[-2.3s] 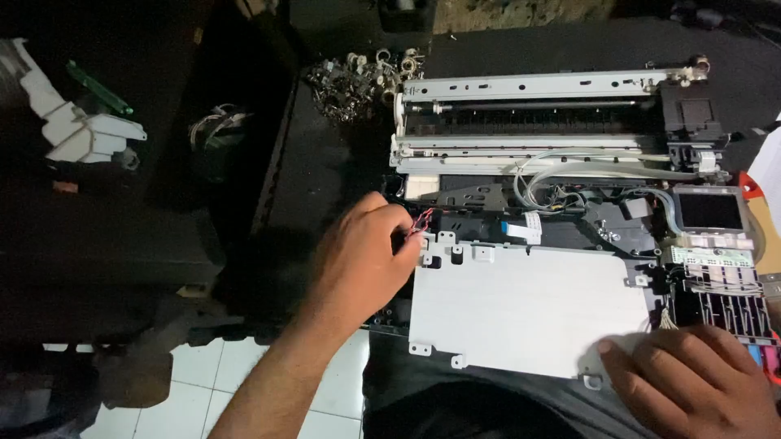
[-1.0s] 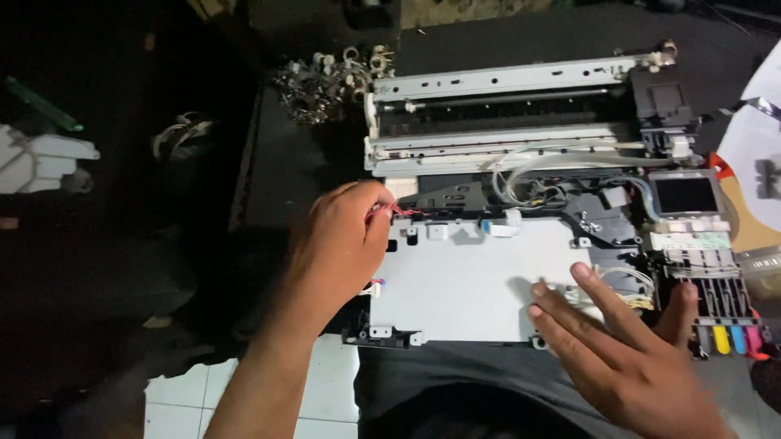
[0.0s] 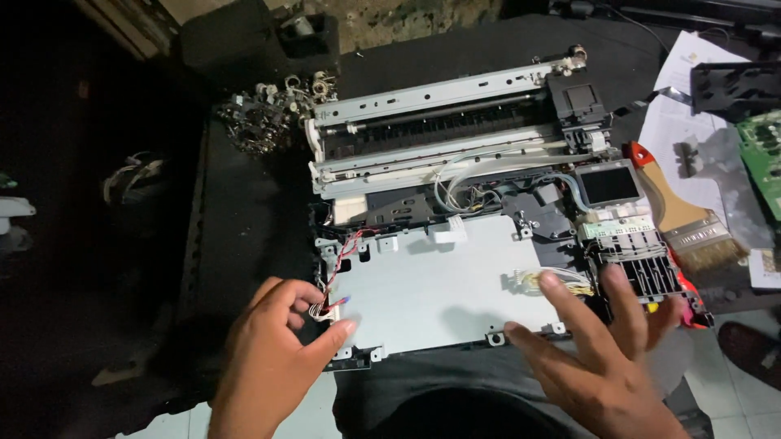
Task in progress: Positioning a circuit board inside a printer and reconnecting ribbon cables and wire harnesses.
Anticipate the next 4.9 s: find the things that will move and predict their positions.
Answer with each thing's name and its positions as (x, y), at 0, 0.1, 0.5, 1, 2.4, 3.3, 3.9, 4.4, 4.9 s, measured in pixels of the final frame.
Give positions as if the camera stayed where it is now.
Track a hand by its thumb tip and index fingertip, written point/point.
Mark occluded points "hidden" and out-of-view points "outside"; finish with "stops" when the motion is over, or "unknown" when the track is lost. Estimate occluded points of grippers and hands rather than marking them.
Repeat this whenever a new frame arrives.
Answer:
green circuit board: (766, 165) (766, 165) (766, 165) (766, 165) (766, 165) (766, 165) (766, 165) outside outside
left hand: (350, 323)/(325, 311) (346, 325)/(323, 309) (350, 325)/(312, 296) (397, 374)/(398, 348) (337, 330)/(308, 291) (343, 329)/(307, 288) (335, 332)/(295, 288) unknown
right hand: (532, 362)/(508, 332) (523, 365)/(511, 327) (524, 361)/(511, 333) (502, 354)/(490, 330) (499, 350)/(488, 329) (487, 393)/(471, 334) outside (747, 199)/outside (756, 197)/outside

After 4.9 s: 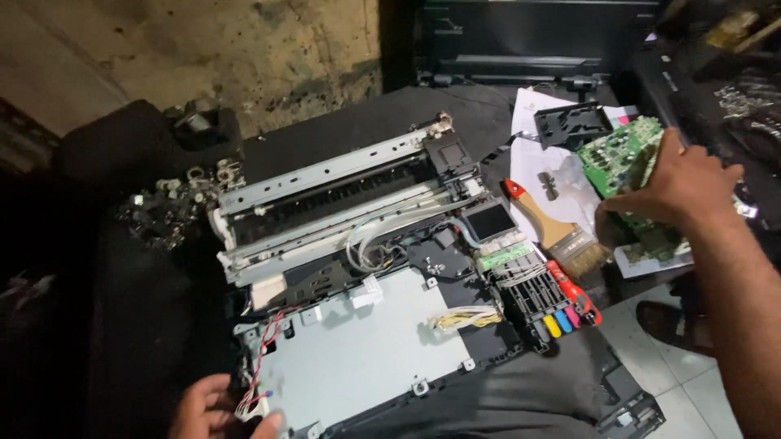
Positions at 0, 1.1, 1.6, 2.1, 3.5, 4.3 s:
green circuit board: (641, 183) (353, 345) hidden hidden (390, 378) (384, 355)
right hand: (600, 208)/(672, 135) outside/(376, 311) (407, 365)/(365, 292) (487, 353)/(451, 304) (483, 412)/(477, 370) (488, 390)/(479, 352)

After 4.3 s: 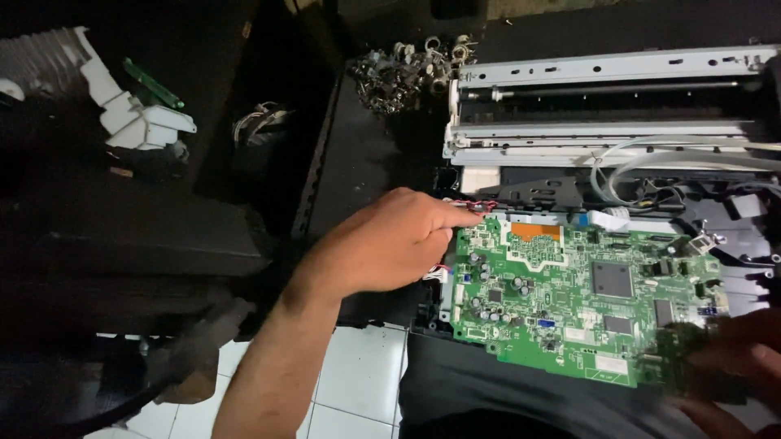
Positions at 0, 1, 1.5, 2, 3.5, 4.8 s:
green circuit board: (586, 299) (582, 290) (579, 281) (562, 282) (554, 279) (582, 280)
left hand: (435, 226)/(481, 217) (455, 275)/(454, 241) (456, 288)/(454, 238) (449, 300)/(449, 240) (607, 354)/(642, 294) (620, 332)/(697, 253)

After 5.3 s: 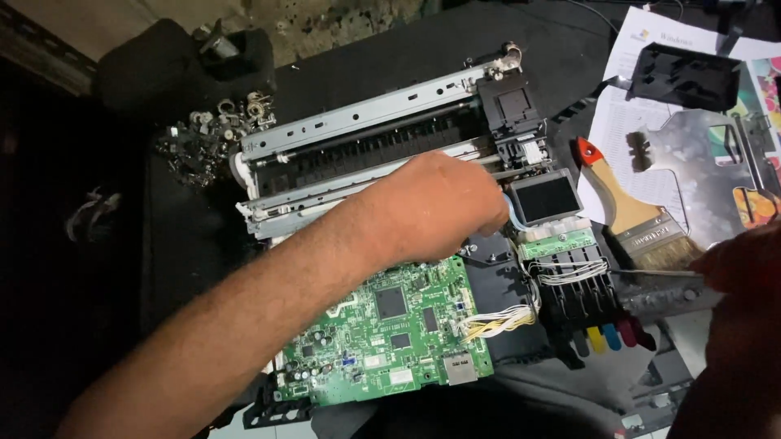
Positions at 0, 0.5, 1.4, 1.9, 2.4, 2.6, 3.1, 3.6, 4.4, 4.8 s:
red-handled screwdriver: (746, 286) (687, 275) (708, 286) (689, 273) (663, 255) (632, 255) hidden hidden hidden hidden
left hand: (433, 208)/(453, 234) (441, 226)/(453, 234) (472, 231)/(475, 254) (234, 307)/(239, 285) unknown

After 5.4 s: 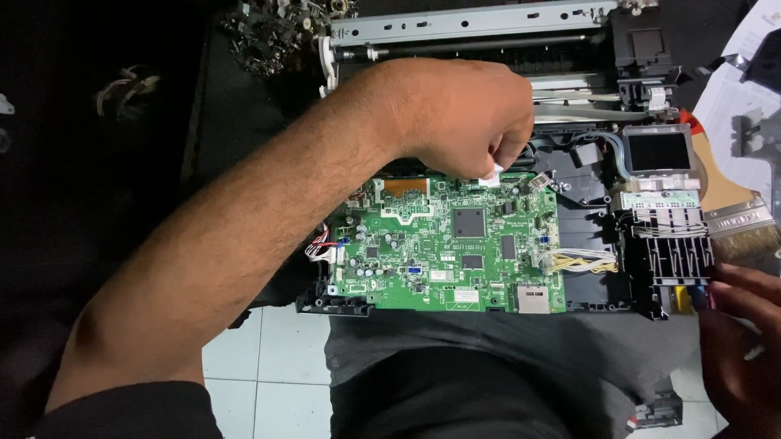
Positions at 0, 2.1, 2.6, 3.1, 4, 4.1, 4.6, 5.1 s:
white ribbon cable with blue tip: (491, 177) (469, 180) (469, 180) (469, 180) hidden hidden hidden hidden
left hand: (484, 171)/(486, 178) (350, 200)/(334, 210) (355, 197)/(329, 213) (336, 184)/(335, 205) (309, 288)/(273, 218) (307, 289)/(279, 218) (302, 291)/(288, 219) (300, 293)/(289, 218)

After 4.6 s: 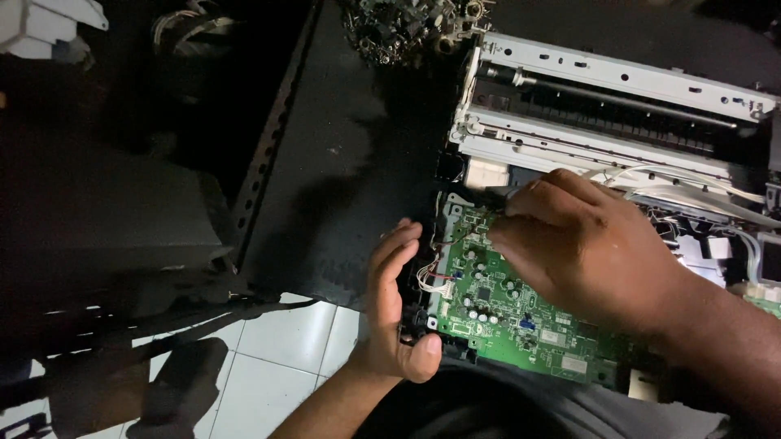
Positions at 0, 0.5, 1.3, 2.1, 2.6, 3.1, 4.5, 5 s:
right hand: (506, 232)/(516, 247) (508, 230)/(511, 244) (500, 237)/(500, 235) (496, 241)/(495, 230) (494, 232)/(495, 233) (494, 237)/(499, 236) (502, 291)/(484, 275) (466, 277)/(471, 266)

